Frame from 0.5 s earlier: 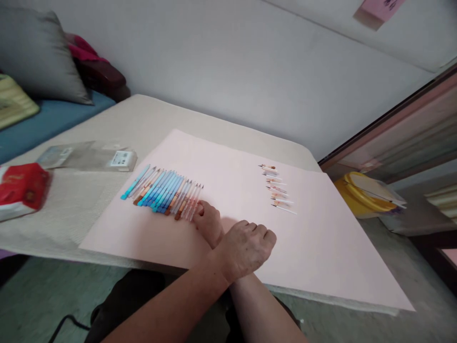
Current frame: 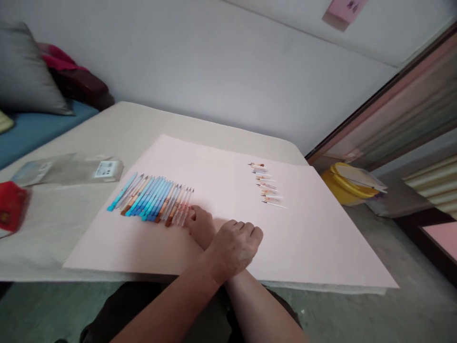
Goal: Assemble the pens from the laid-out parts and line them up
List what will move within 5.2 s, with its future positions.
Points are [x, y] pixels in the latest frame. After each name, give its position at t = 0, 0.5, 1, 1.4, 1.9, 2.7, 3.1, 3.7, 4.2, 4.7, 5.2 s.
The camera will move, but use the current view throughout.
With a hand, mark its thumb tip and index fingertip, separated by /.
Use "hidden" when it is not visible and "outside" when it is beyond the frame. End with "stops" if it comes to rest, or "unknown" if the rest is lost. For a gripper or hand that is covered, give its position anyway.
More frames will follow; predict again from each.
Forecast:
white pen refill: [274, 204] [274, 204] [274, 204] [274, 204] [274, 207] [271, 208] [266, 212] [244, 227] [237, 220] [248, 208] [247, 209]
translucent pen grip section: [271, 200] [271, 200] [271, 200] [271, 200] [272, 203] [271, 205] [265, 208] [241, 215] [227, 212] [218, 202] [217, 202]
left hand: [249, 238]/[254, 239] [242, 225]/[253, 221] [242, 224]/[249, 221] [240, 226]/[248, 224] [241, 226]/[247, 224] [240, 227]/[245, 227] [239, 225]/[240, 223] [249, 220]/[243, 220] [236, 210]/[232, 211] [221, 202]/[219, 202] [219, 201]/[218, 202]

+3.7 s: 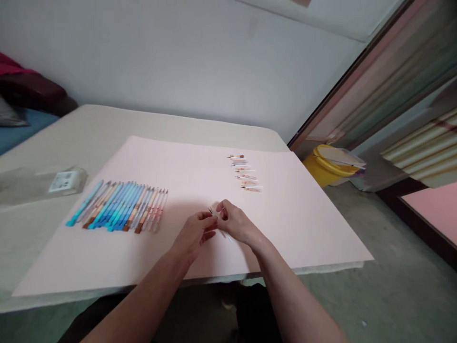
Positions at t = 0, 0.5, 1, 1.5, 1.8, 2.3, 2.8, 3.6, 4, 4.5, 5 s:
white pen refill: [217, 224] [210, 218] [217, 204] [217, 205] [215, 207] [211, 209] [209, 210] [203, 208] [201, 207] [197, 204] [194, 202]
translucent pen grip section: [215, 212] [199, 210] [190, 202] [189, 201] [193, 202] [198, 203] [197, 204] [190, 202] [189, 202] [183, 200] [180, 198]
pink pen barrel: [251, 189] [251, 189] [251, 189] [251, 189] [251, 189] [251, 189] [251, 189] [251, 189] [252, 193] [225, 203] [221, 209]
left hand: [218, 216]/[216, 216] [205, 207]/[201, 209] [191, 201]/[189, 201] [189, 200]/[187, 201] [196, 201]/[194, 202] [203, 203]/[201, 205] [204, 205]/[202, 208] [197, 205]/[193, 205] [195, 204]/[191, 204] [190, 200]/[186, 201] [187, 197]/[183, 200]
right hand: [219, 222]/[217, 214] [213, 221]/[213, 216] [228, 206]/[229, 211] [229, 206]/[230, 212] [224, 208]/[225, 213] [217, 210]/[218, 215] [214, 211]/[217, 212] [243, 196]/[242, 191] [258, 194]/[257, 189] [233, 206]/[232, 207] [224, 212]/[224, 214]

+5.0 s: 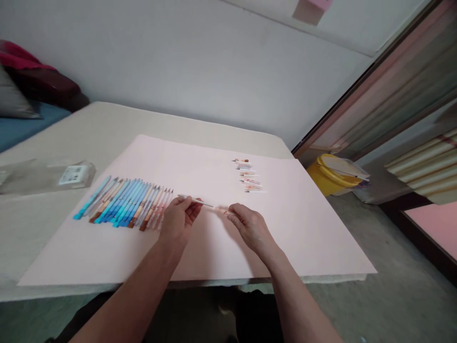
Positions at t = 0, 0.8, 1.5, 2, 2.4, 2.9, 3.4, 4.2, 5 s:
translucent pen grip section: [186, 198] [195, 201] stops
pink pen barrel: [226, 212] [221, 212] [218, 214] [218, 221] [213, 216] [212, 217] [208, 218] stops
left hand: [193, 198]/[190, 200] [203, 201]/[200, 204] [204, 201]/[202, 203] [203, 200]/[203, 204] [202, 200]/[200, 203] [202, 200]/[200, 203] [200, 197]/[198, 205] [200, 199]/[197, 193] [199, 199]/[192, 193]
right hand: [230, 214]/[229, 217] [225, 215]/[223, 218] [221, 212]/[221, 218] [217, 210]/[213, 221] [213, 218]/[210, 223] [213, 213]/[208, 223] [209, 220]/[207, 223] stops

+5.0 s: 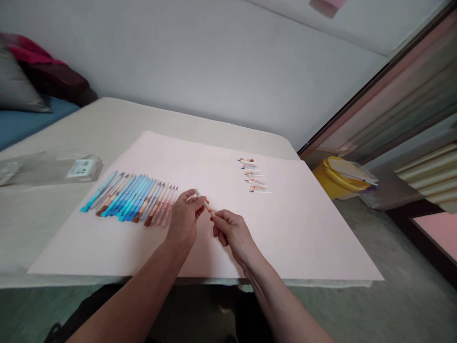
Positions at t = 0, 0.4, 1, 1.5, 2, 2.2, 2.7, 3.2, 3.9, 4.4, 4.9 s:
translucent pen grip section: [200, 197] [200, 198] [200, 198] [192, 195] [188, 193] [191, 193] [192, 191] [173, 196] [177, 196] stops
pink pen barrel: [214, 215] [213, 216] [214, 216] [212, 210] [211, 209] [212, 211] [210, 215] [166, 216] [170, 217] stops
left hand: [205, 197]/[198, 191] [206, 195]/[201, 197] [207, 196]/[205, 202] [199, 193]/[198, 198] [195, 191]/[194, 195] [195, 190]/[195, 195] [199, 191]/[199, 195] [211, 203]/[205, 191] [232, 235]/[234, 237] [233, 236]/[236, 238] [232, 237]/[236, 242]
right hand: [213, 216]/[213, 223] [213, 215]/[213, 222] [218, 211]/[214, 222] [219, 219]/[219, 218] [217, 223]/[212, 207] [222, 219]/[213, 208] [219, 220]/[216, 210] [203, 219]/[202, 216] [176, 215]/[175, 208] stops

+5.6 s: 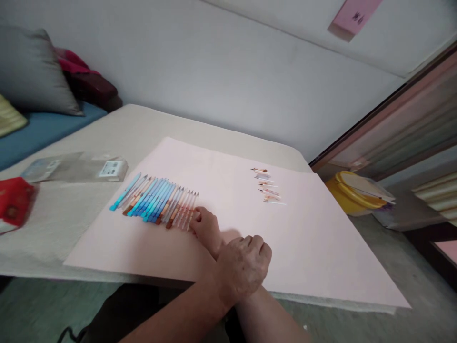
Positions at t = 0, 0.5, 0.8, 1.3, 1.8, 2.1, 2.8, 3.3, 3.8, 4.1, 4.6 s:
translucent pen grip section: hidden [275, 199] [275, 199] [275, 199] [275, 199] [275, 199] [275, 199] [272, 207] [254, 208] [245, 216] [234, 207]
white pen refill: [275, 202] [275, 202] [275, 202] [275, 202] [275, 202] [275, 202] [275, 202] [275, 202] [275, 202] [275, 202] [269, 211]
left hand: [259, 255]/[261, 256] [273, 267]/[280, 256] [244, 234]/[248, 228] [211, 227]/[213, 227] [213, 223]/[210, 221] [234, 230]/[233, 226] [266, 247]/[266, 240] [259, 236]/[256, 233] [259, 219]/[254, 218] [246, 212]/[245, 213] [237, 207]/[236, 206]
right hand: [196, 220]/[191, 213] [200, 222]/[198, 211] [220, 225]/[215, 215] [252, 220]/[248, 221] [289, 213]/[282, 212] [281, 206]/[278, 199] [283, 209]/[279, 201] [279, 213]/[274, 209] [264, 213]/[260, 213] [247, 217]/[244, 220] [280, 219]/[277, 220]

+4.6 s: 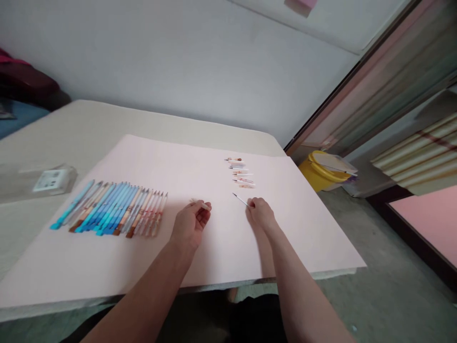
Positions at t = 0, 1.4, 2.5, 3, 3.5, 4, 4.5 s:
translucent pen grip section: [200, 204] [192, 197] [198, 203] [196, 203] [199, 205] [196, 202] [180, 197]
white pen refill: [243, 201] [209, 207] [210, 211] [209, 208] [213, 211] [211, 208] [195, 201]
pink pen barrel: [246, 187] [246, 187] [246, 187] [246, 187] [245, 186] [246, 197] [225, 207]
left hand: [203, 203]/[202, 203] [199, 196]/[198, 197] [208, 203]/[205, 206] [202, 204]/[199, 205] [205, 204]/[202, 206] [200, 203]/[199, 204] [188, 196]/[187, 197]
right hand: [253, 207]/[251, 209] [224, 214]/[223, 216] [219, 213]/[219, 214] [232, 198]/[230, 200] [249, 197]/[253, 184] [252, 198]/[249, 198] [232, 209]/[232, 211]

